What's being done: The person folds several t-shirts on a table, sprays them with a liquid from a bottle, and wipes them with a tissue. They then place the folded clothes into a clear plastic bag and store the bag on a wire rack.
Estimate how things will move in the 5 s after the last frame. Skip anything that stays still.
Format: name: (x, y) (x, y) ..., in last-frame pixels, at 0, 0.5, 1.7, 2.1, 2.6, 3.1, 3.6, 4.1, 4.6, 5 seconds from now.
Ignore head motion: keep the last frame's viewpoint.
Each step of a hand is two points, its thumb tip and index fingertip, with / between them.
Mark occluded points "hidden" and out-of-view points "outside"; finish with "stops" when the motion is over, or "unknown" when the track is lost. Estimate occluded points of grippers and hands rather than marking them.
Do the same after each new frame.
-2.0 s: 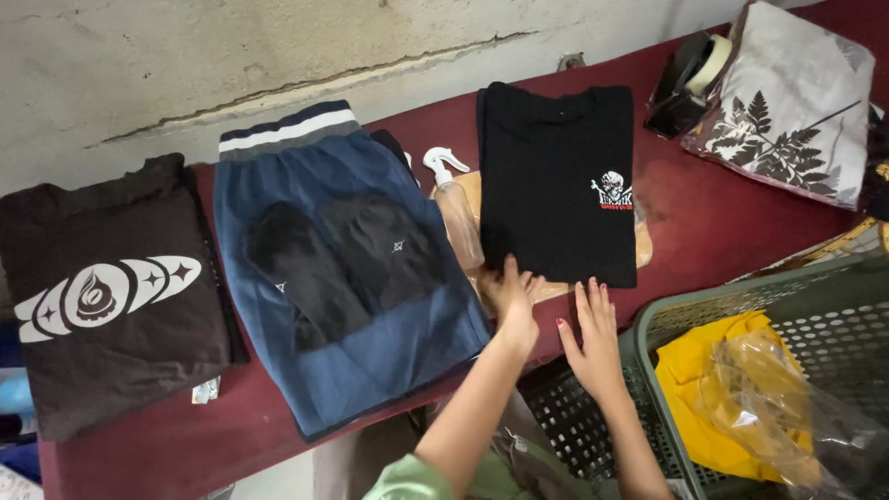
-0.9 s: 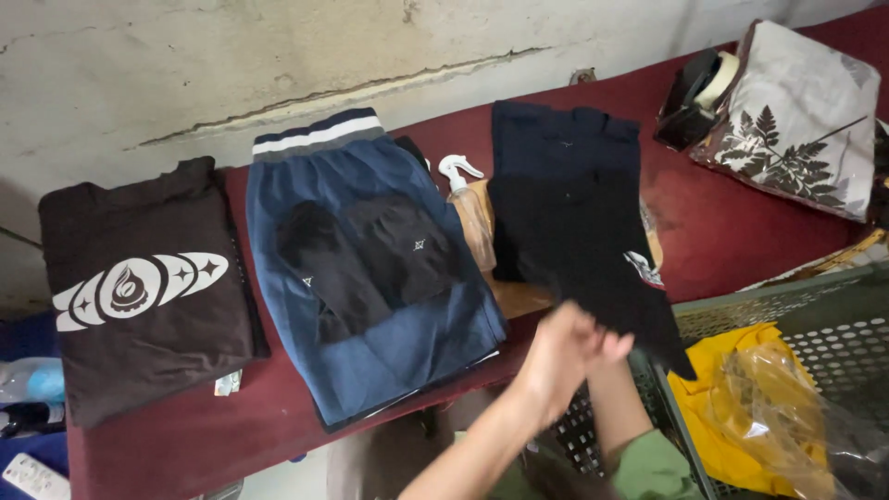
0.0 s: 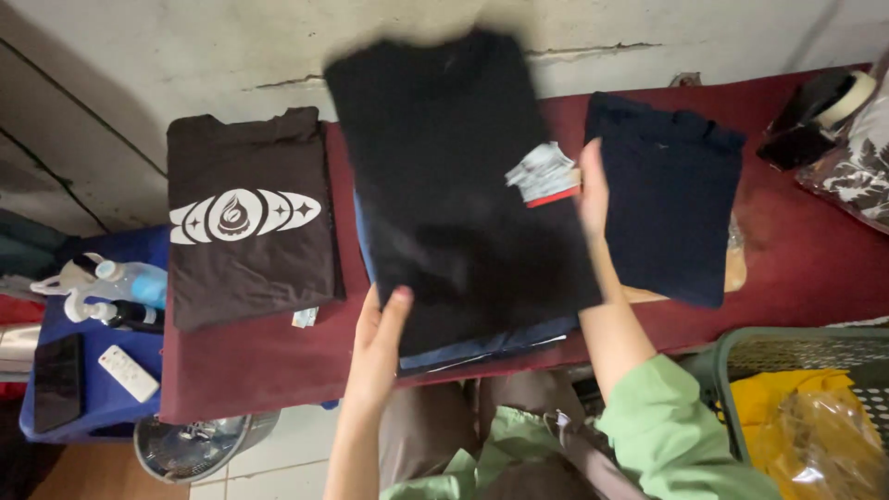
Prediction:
black t-shirt with skull logo: (463, 192) (462, 218) (461, 217) (461, 217) (464, 218) (463, 216) (468, 217) (465, 216) (455, 206) (455, 206)
clear spray bottle: (561, 181) (561, 181) (561, 181) (561, 181) (561, 181) hidden hidden hidden (570, 178) (597, 200)
left hand: (400, 292)/(408, 269) (391, 309)/(389, 290) (432, 152)/(392, 121) (433, 246)/(404, 209) (412, 352)/(398, 360) (404, 363)/(401, 356) (419, 363)/(411, 363) (401, 356)/(402, 359) (519, 313)/(487, 253) (540, 322)/(534, 253)
right hand: (586, 165)/(563, 153) (542, 206)/(533, 163) (440, 148)/(459, 98) (471, 221)/(473, 174) (584, 307)/(595, 298) (454, 152)/(437, 130) (341, 112)/(352, 120) (445, 158)/(441, 109) (552, 168)/(556, 153) (581, 131)/(560, 151)

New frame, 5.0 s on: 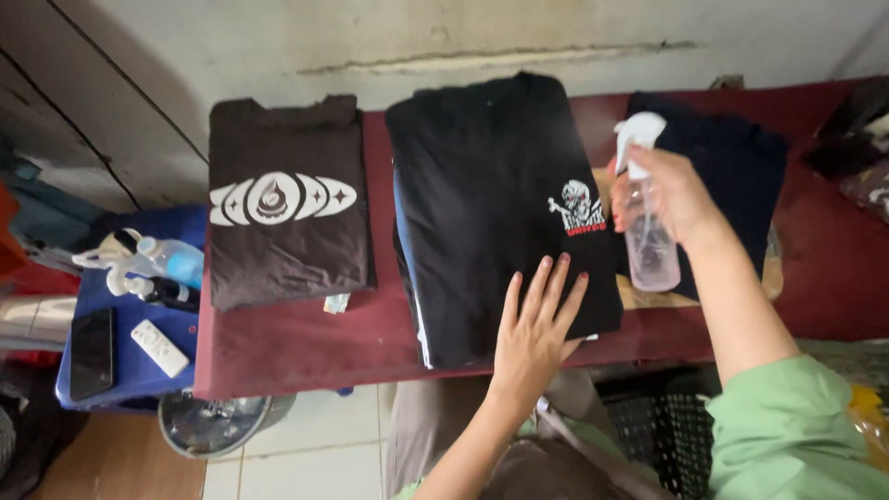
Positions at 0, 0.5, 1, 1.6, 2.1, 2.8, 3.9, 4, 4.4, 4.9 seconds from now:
black t-shirt with skull logo: (503, 219) (503, 219) (503, 219) (503, 219) (499, 235) (501, 236) (508, 248) (504, 251) stops
clear spray bottle: (646, 215) (615, 224) (606, 255) (587, 265) (633, 355) (653, 320) (631, 309) (639, 307) (662, 314) (696, 335)
left hand: (580, 338)/(583, 270) (583, 326)/(581, 287) (551, 278)/(527, 216) (465, 300)/(430, 256) (449, 352)/(436, 342) (425, 320)/(424, 307) (434, 328)/(433, 308) (430, 326)/(431, 304) (429, 318)/(429, 303) (423, 310)/(423, 293)
right hand: (641, 145)/(614, 163) (605, 152)/(571, 164) (587, 213)/(568, 204) (570, 206)/(553, 223) (601, 326)/(593, 321) (603, 299)/(589, 282) (610, 266)/(596, 260) (623, 264)/(608, 257) (631, 279)/(613, 260) (637, 314)/(623, 290)

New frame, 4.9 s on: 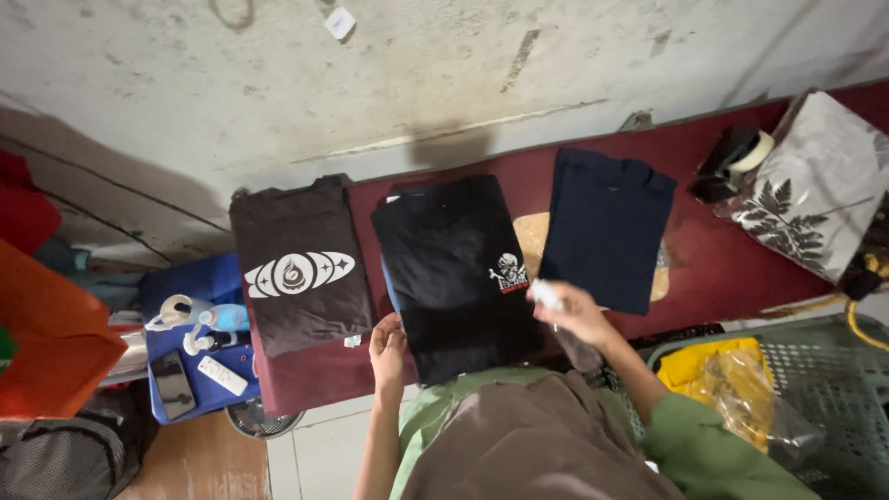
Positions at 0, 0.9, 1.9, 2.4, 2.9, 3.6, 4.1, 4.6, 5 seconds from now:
clear spray bottle: (569, 333) (547, 320) (581, 281) (684, 263) (685, 245) stops
black spray bottle: (215, 340) (215, 340) (215, 340) (215, 340) (215, 340) (196, 336) (193, 351) (157, 341) (406, 281)
left hand: (396, 327)/(395, 314) (387, 223)/(380, 219) (465, 325)/(421, 293) (468, 323)/(410, 300) (438, 325)/(393, 310) (191, 337)/(165, 332) (196, 348)/(181, 337) (160, 349)/(141, 344) (324, 314)/(316, 291)
right hand: (537, 319)/(531, 300) (533, 288)/(520, 285) (589, 238)/(579, 239) (695, 219)/(711, 223) (709, 206)/(727, 209) (348, 276)/(344, 237) (302, 317)/(290, 281) (281, 336)/(271, 287) (390, 315)/(391, 256)

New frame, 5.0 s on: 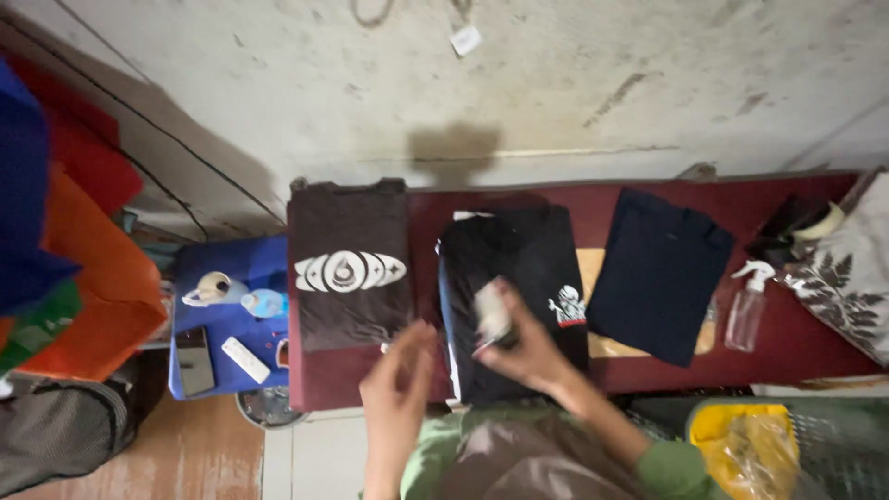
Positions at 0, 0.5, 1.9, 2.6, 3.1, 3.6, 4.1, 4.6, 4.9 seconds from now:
black t-shirt with skull logo: (514, 299) (514, 299) (541, 307) (523, 310) (523, 310) (523, 310) (523, 310) (523, 310) hidden
navy t-shirt: (658, 275) (658, 275) (658, 275) (658, 275) (664, 277) (666, 283) (702, 321) (760, 244) (549, 294)
black spray bottle: (500, 322) (564, 352) (611, 328) (605, 365) (718, 332) (734, 330) stops
left hand: (428, 352)/(422, 324) (420, 364)/(414, 339) (532, 302)/(539, 295) (491, 317)/(489, 299) (607, 337)/(593, 316) (622, 323)/(600, 312) (659, 321)/(668, 302) (633, 278)/(620, 209) (497, 394)/(495, 354)
right hand: (482, 356)/(490, 295) (540, 342)/(530, 328) (601, 300)/(592, 282) (586, 360)/(584, 347) (712, 312)/(763, 295) (684, 357)/(702, 353) (779, 354)/(759, 351) outside/(888, 218) (640, 361)/(648, 336)

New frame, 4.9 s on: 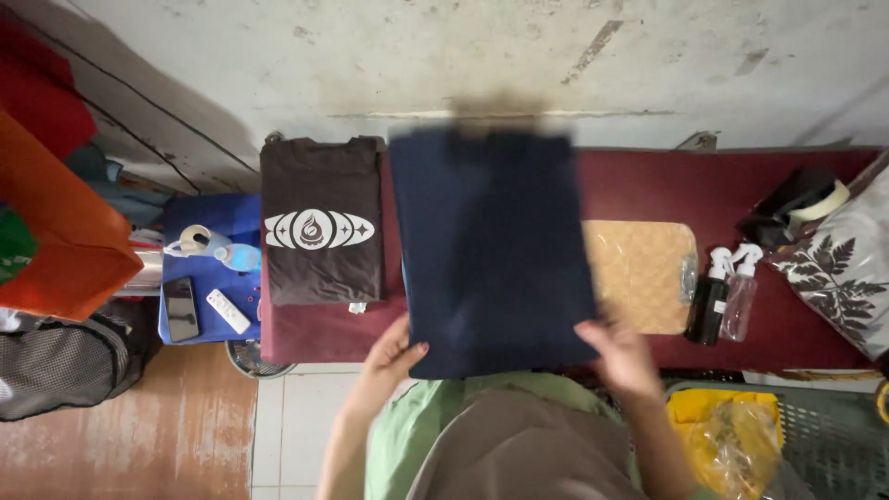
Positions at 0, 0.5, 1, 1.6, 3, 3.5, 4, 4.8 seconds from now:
navy t-shirt: (493, 253) (474, 272) (473, 274) (478, 260) stops
black spray bottle: (708, 301) (708, 301) (708, 301) (708, 301) (708, 301) (708, 301) (712, 305) (593, 305)
left hand: (426, 348)/(429, 310) (417, 356)/(418, 337) (414, 222)/(395, 203) (410, 238)/(398, 226) (528, 325)/(516, 278) (537, 319)/(526, 270) (520, 354)/(508, 311) (416, 369)/(406, 354)
right hand: (583, 324)/(599, 300) (544, 345)/(555, 330) (543, 226)/(548, 223) (551, 230)/(555, 224) (685, 312)/(710, 304) (726, 297)/(782, 282) (686, 299)/(750, 262) (579, 275)/(567, 268)

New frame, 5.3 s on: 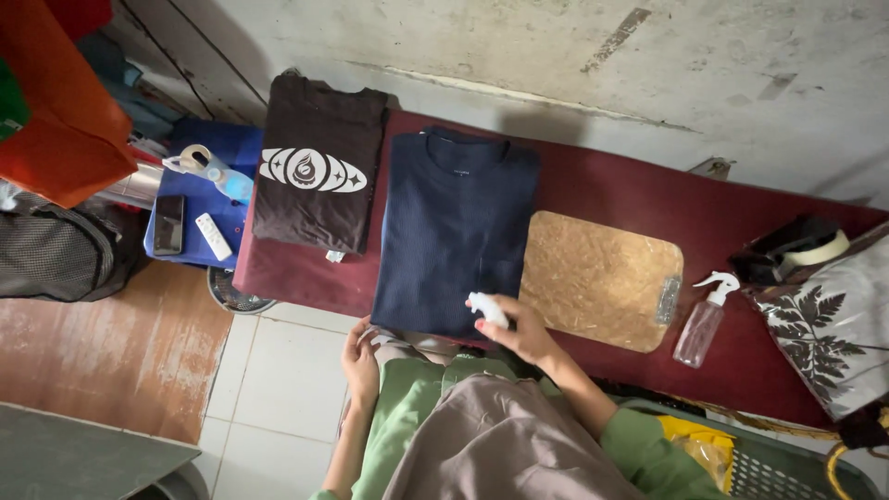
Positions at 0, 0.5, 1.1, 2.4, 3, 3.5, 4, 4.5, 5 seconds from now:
navy t-shirt: (454, 233) (454, 233) (460, 221) (454, 228) (452, 205) (452, 232) (457, 227) (468, 230) (468, 230)
black spray bottle: (503, 326) (546, 306) (569, 210) (574, 304) (480, 306) (542, 299) (484, 197) (562, 295) (565, 222)
left hand: (366, 338)/(370, 318) (375, 286)/(374, 268) (435, 168)/(436, 164) (464, 290)/(473, 270) (387, 185)/(401, 179) (466, 334)/(474, 292) (416, 328)/(421, 303) (391, 315)/(386, 298) (325, 279)/(331, 273)
right hand: (480, 326)/(475, 315) (520, 286)/(519, 275) (543, 178)/(539, 177) (566, 268)/(559, 257) (456, 312)/(457, 294) (522, 268)/(515, 268) (459, 184)/(463, 180) (564, 259)/(559, 263) (562, 220)/(585, 216)

